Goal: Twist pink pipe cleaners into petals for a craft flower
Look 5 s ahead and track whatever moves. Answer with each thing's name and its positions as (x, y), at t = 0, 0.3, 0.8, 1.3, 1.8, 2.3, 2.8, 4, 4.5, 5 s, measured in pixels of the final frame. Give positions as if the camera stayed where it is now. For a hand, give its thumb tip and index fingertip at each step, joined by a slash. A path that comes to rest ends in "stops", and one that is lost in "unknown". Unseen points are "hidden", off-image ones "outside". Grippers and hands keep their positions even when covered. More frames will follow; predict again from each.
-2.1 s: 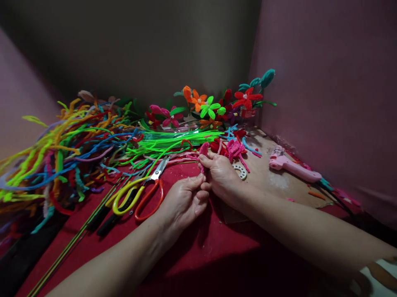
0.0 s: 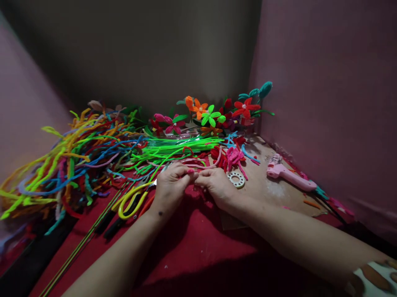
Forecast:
small pink pipe cleaner petal: (194, 176) (193, 176) (189, 176) (194, 176) (196, 179) (193, 180) (195, 180) (202, 170) (203, 165) (203, 169)
red-handled scissors: (146, 196) (146, 196) (146, 196) (146, 196) (146, 196) (146, 196) (146, 196) (156, 191) (166, 196) (178, 201)
left hand: (195, 173)/(197, 176) (193, 168)/(195, 169) (187, 163)/(189, 169) (193, 168)/(196, 171) (196, 171)/(196, 174) (197, 172)/(196, 175) (198, 174)/(199, 179) (151, 200)/(146, 198) unknown
right hand: (195, 184)/(199, 189) (194, 186)/(195, 190) (195, 180)/(201, 184) (195, 182)/(202, 184) (196, 182)/(203, 185) (193, 182)/(199, 185) (195, 185)/(198, 189) (201, 169)/(207, 170) (204, 166)/(207, 165) (203, 172)/(205, 171)

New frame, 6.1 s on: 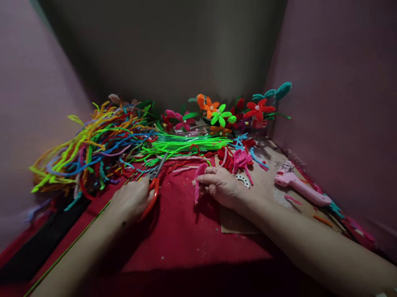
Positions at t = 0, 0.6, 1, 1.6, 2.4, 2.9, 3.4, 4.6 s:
small pink pipe cleaner petal: (200, 176) (198, 172) (203, 176) (206, 167) (240, 130) hidden hidden hidden
left hand: (155, 189)/(150, 191) (200, 173)/(200, 179) (201, 177)/(205, 178) (204, 177)/(199, 186) (235, 141)/(232, 148) (234, 183)/(231, 186) (202, 189)/(207, 183) unknown
right hand: (197, 181)/(202, 181) (195, 181)/(197, 187) (197, 186)/(202, 191) (201, 175)/(201, 172) (192, 203)/(181, 207) unknown

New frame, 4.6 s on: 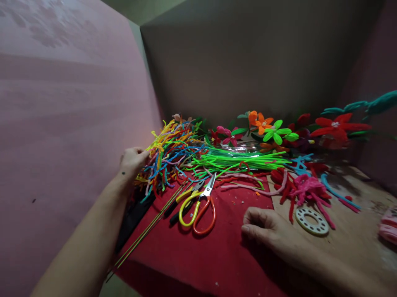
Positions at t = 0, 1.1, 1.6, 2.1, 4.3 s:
wavy pink pipe cleaner: hidden (161, 164) (200, 232) hidden hidden
right hand: (242, 229)/(249, 234) (161, 173)/(161, 178) (242, 254)/(247, 269) unknown

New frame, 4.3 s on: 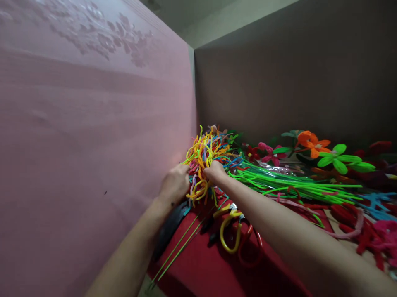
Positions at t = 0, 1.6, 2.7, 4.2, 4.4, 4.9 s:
long pink pipe cleaner: hidden (212, 175) (329, 216) (288, 216) (303, 202) (277, 159)
left hand: (188, 175)/(192, 172) (204, 207)/(209, 197) (269, 224)/(264, 227) (199, 164)/(216, 174) (219, 130)/(240, 135) (207, 145)/(218, 145)
right hand: (205, 173)/(206, 171) (217, 180)/(203, 174) outside outside (345, 251)/(314, 237) (353, 199)/(344, 209)

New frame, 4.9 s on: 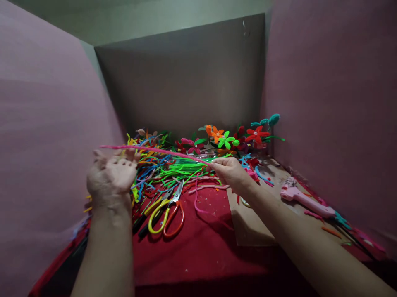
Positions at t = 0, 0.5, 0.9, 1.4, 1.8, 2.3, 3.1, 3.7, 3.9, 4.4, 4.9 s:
long pink pipe cleaner: (167, 153) (192, 164) (202, 167) (209, 175) (211, 177) (206, 170) (197, 171) (197, 173) (197, 174) (195, 172) (198, 171)
left hand: (113, 154)/(125, 151) (184, 157)/(183, 159) (201, 169)/(201, 167) (206, 173)/(204, 175) (211, 178)/(210, 177) (214, 182)/(212, 176) (206, 173)/(206, 178) (206, 174)/(207, 179) (205, 173)/(205, 178) (200, 170)/(199, 178) (208, 177)/(206, 183)
right hand: (208, 166)/(208, 173) (216, 166)/(214, 171) (215, 168)/(212, 168) (217, 170)/(215, 169) (214, 175)/(209, 172) (211, 183)/(203, 184) (207, 188)/(202, 189) (208, 182)/(203, 187) (206, 184)/(204, 189) (205, 185)/(205, 191) (205, 186)/(211, 193)

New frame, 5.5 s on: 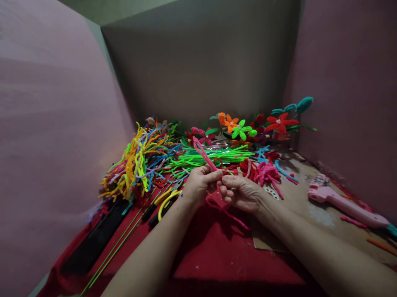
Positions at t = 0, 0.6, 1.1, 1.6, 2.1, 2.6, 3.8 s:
left hand: (223, 173)/(220, 176) (222, 171)/(218, 176) (223, 172)/(220, 178) (222, 171)/(217, 177) (222, 171)/(214, 179) (216, 166)/(208, 172) (220, 172)/(214, 176)
right hand: (220, 181)/(220, 182) (222, 179)/(220, 182) (222, 184)/(220, 180) (222, 180)/(220, 181) (219, 179)/(220, 184) (221, 182)/(225, 191) (220, 182)/(225, 189)

